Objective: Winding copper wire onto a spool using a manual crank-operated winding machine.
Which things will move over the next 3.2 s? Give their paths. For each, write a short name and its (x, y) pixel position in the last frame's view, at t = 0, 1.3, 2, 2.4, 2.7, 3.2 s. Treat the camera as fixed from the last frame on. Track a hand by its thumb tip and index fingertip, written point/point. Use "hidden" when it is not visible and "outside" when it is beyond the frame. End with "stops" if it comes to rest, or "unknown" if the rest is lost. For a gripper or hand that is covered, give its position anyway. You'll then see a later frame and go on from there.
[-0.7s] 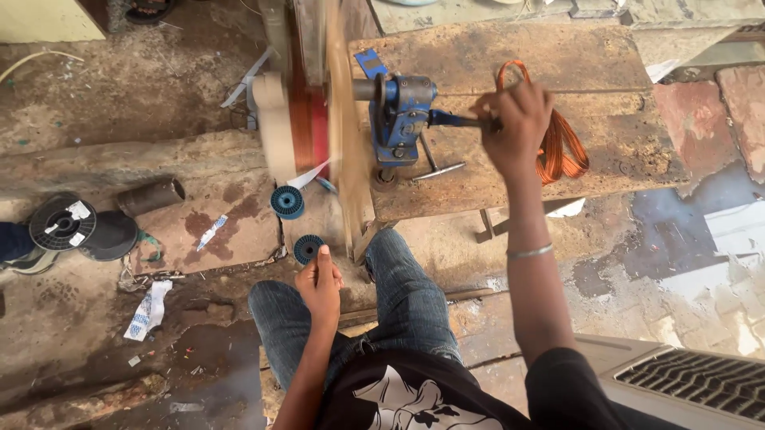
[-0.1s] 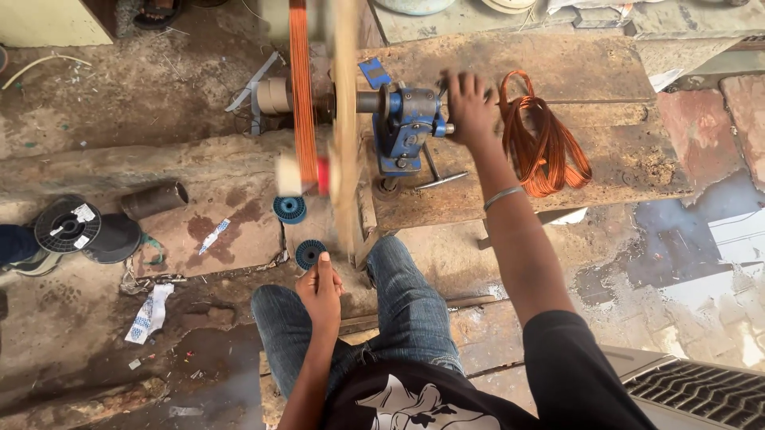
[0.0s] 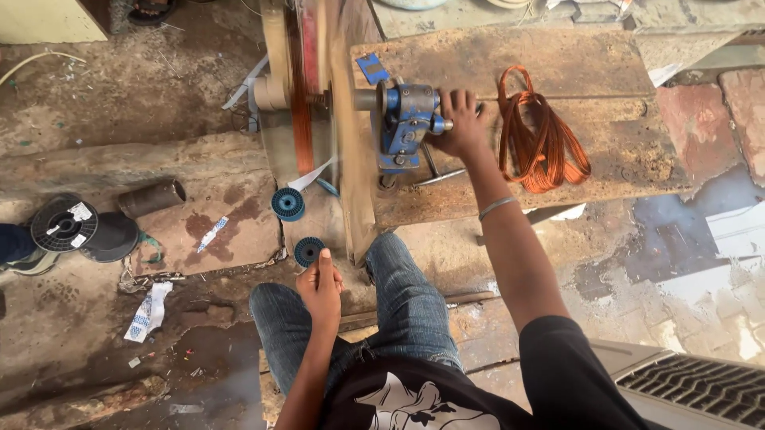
blue metal crank handle: (440, 122) (446, 80) (447, 152) (464, 106) (444, 82) (432, 145)
right hand: (429, 143)/(443, 87) (468, 91)/(453, 45) (456, 166)/(465, 167) (489, 59)/(490, 52) (460, 85)/(458, 41) (420, 169)/(443, 150)

